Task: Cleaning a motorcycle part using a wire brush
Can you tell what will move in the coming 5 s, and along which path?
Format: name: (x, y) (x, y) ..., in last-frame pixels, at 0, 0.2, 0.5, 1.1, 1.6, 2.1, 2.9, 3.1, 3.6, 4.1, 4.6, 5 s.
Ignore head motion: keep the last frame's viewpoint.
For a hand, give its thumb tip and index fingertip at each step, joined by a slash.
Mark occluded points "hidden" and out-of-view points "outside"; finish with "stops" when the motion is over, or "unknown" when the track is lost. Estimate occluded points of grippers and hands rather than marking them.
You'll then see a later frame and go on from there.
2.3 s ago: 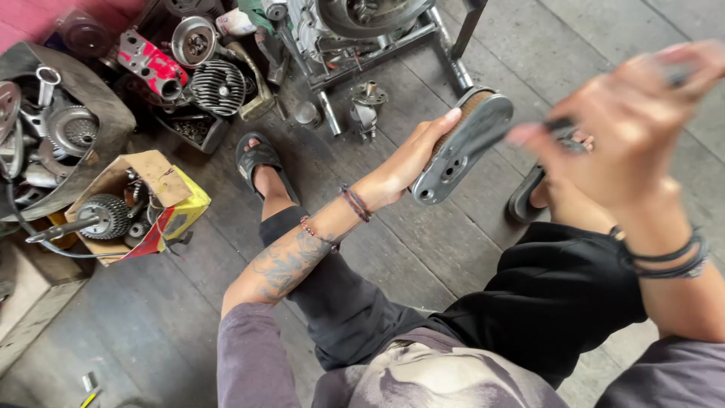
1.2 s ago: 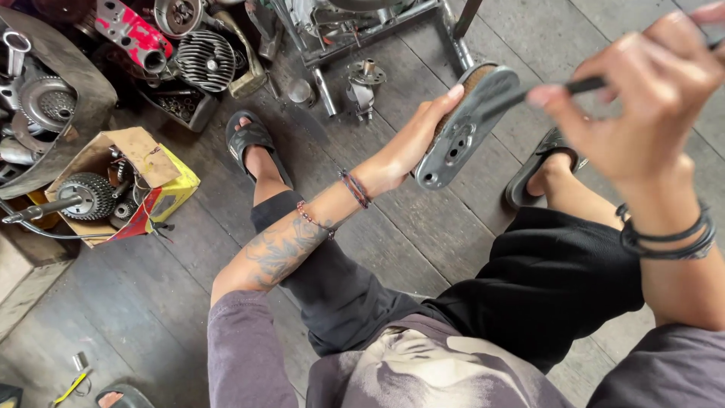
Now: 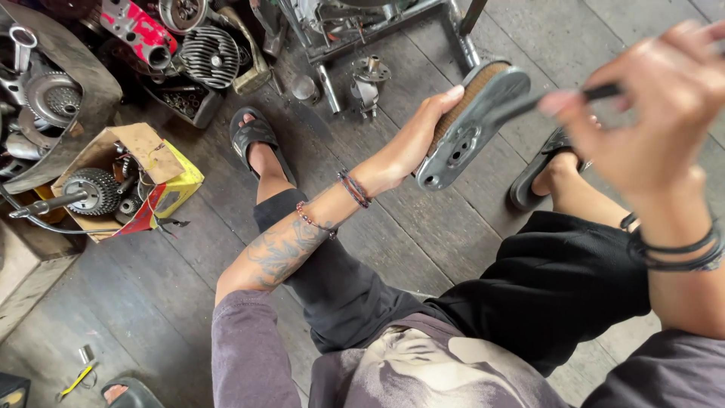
oval metal air filter: (471, 125) (471, 128) (472, 123) (470, 120) (467, 119) (469, 119) (467, 120) (463, 116) (460, 107) (452, 96) (426, 79) (428, 82)
black-handled wire brush: (600, 91) (605, 77) (589, 87) (602, 83) (609, 81) (582, 101) (528, 138) (560, 113) (696, 23) (528, 125) (506, 146) (508, 137)
left hand: (459, 86)/(486, 121) (462, 90)/(485, 129) (454, 89)/(482, 100) (449, 88)/(474, 90) (449, 84)/(469, 120) (451, 88)/(439, 126) (450, 86)/(450, 127) (445, 82)/(455, 125) (432, 71)/(475, 99) (420, 69)/(452, 96) (388, 68)/(411, 85) (389, 66)/(428, 84)
right hand: (541, 106)/(599, 103) (555, 96)/(602, 89) (529, 108)/(576, 92) (548, 97)/(602, 89) (549, 90)/(613, 89) (524, 116)/(569, 109) (496, 144)/(539, 164) (528, 107)/(571, 134) (707, 47)/(664, 44) (540, 128)/(525, 109) (519, 155)/(518, 161) (518, 146)/(515, 148)

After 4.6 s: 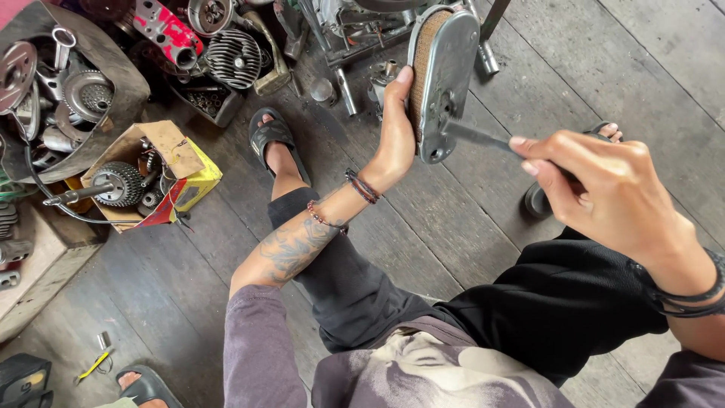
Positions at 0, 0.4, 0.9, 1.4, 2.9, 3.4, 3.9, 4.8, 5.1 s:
oval metal air filter: (443, 83) (445, 86) (445, 85) (455, 90) (458, 90) (457, 89) (458, 92) (481, 108) (480, 116)
black-handled wire brush: (521, 150) (523, 141) (522, 141) (526, 168) (532, 145) (522, 160) (524, 163) (573, 111) (613, 61)
left hand: (406, 72)/(428, 88) (407, 69)/(445, 87) (404, 71)/(434, 90) (417, 72)/(436, 104) (421, 71)/(443, 116) (419, 71)/(452, 94) (423, 72)/(456, 103) (448, 80)/(471, 92) (449, 85)/(471, 94)
right hand: (534, 159)/(532, 164) (534, 150)/(530, 152) (530, 149)/(527, 147) (541, 173)/(529, 170) (546, 153)/(541, 149) (543, 159)/(528, 159) (543, 168)/(529, 159) (586, 102)/(574, 98) (579, 71)/(632, 53)

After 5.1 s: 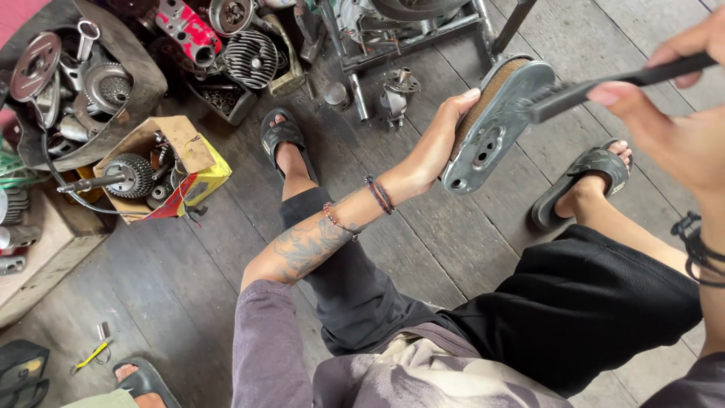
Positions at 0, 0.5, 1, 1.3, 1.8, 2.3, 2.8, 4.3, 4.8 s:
oval metal air filter: (497, 125) (490, 128) (486, 133) (491, 137) (457, 128) (464, 137) (469, 143) stops
black-handled wire brush: (634, 77) (618, 91) (615, 98) (644, 78) (574, 73) (561, 107) (559, 117) (565, 133) (572, 130)
left hand: (469, 93)/(489, 103) (470, 95)/(486, 132) (465, 97)/(480, 145) (475, 96)/(483, 148) (440, 89)/(443, 137) (451, 102)/(443, 146) (458, 107)/(455, 151) stops
right hand: (601, 86)/(653, 71) (562, 106)/(618, 76) (543, 123)/(621, 92) (579, 103)/(641, 69) (508, 104)/(569, 67) (469, 150)/(530, 120) (494, 150)/(541, 111) (497, 158)/(557, 132) (502, 151)/(568, 129)

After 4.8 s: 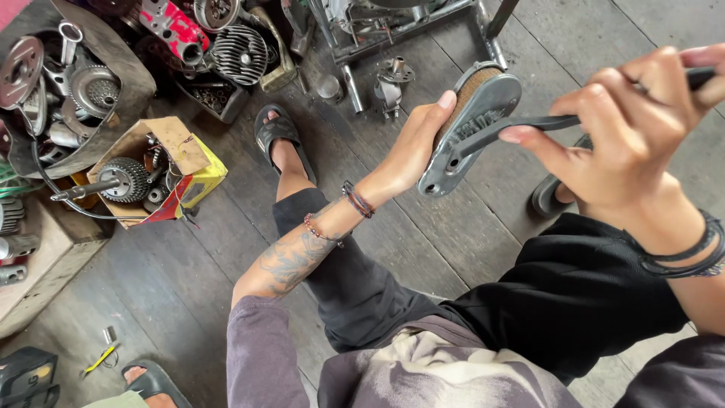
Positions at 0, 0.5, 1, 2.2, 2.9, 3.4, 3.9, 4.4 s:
oval metal air filter: (469, 130) (471, 130) (468, 119) (456, 110) (468, 124) (463, 127) (450, 127) (449, 126)
black-handled wire brush: (575, 117) (579, 113) (603, 86) (530, 118) (491, 132) (494, 142) (495, 145) (510, 147)
left hand: (451, 94)/(451, 143) (454, 96)/(455, 146) (444, 99)/(476, 75) (422, 74)/(487, 100) (440, 91)/(470, 129) (432, 96)/(441, 141) (417, 97)/(437, 141) (415, 98)/(428, 149)
right hand: (503, 142)/(571, 116) (510, 140)/(569, 105) (536, 110)/(595, 84) (537, 127)/(540, 105) (498, 139)/(523, 172) (514, 145)/(510, 157) (518, 146)/(496, 143) (541, 144)/(511, 145)

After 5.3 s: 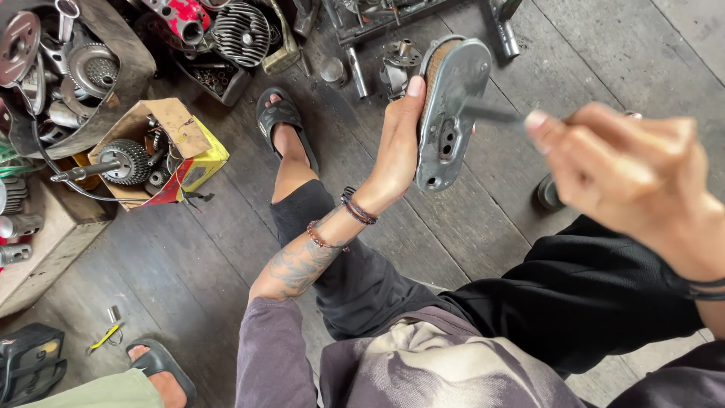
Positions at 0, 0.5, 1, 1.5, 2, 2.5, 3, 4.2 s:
oval metal air filter: (452, 112) (453, 113) (452, 114) (459, 118) (460, 122) (465, 128) (479, 132) (471, 146)
black-handled wire brush: (535, 122) (521, 144) (521, 142) (523, 147) (518, 152) (517, 162) (571, 108) (620, 83)
left hand: (416, 80)/(467, 126) (418, 81)/(413, 131) (417, 82)/(427, 137) (425, 86)/(428, 136) (429, 88)/(432, 143) (439, 92)/(441, 141) (459, 98)/(466, 152) (461, 104)/(460, 151)
right hand: (546, 129)/(546, 132) (539, 143)/(517, 138) (541, 138)/(523, 138) (539, 149)/(525, 150) (533, 151)/(509, 148) (537, 157)/(504, 160) (548, 114)/(582, 111) (529, 108)/(575, 115)

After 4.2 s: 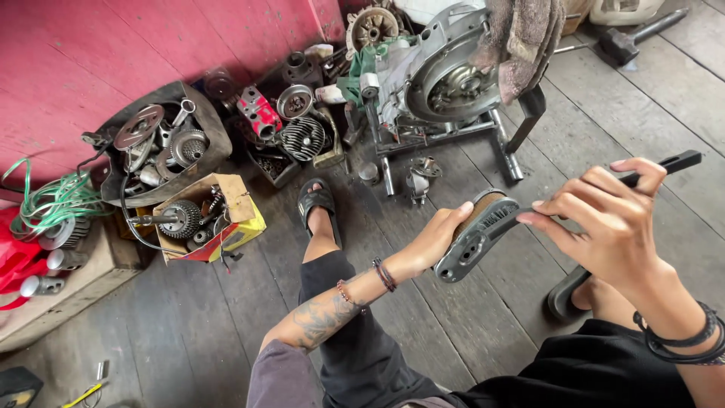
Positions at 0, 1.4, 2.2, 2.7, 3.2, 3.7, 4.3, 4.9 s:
black-handled wire brush: (578, 198) (559, 208) (540, 221) (572, 199) (530, 227) (565, 204) (532, 229) (574, 200)
right hand: (517, 208)/(550, 217) (500, 219)/(527, 222) (482, 244)/(507, 240) (512, 206)/(547, 217) (472, 246)/(499, 244) (506, 219)/(533, 218) (477, 245)/(504, 241) (515, 210)/(543, 211)

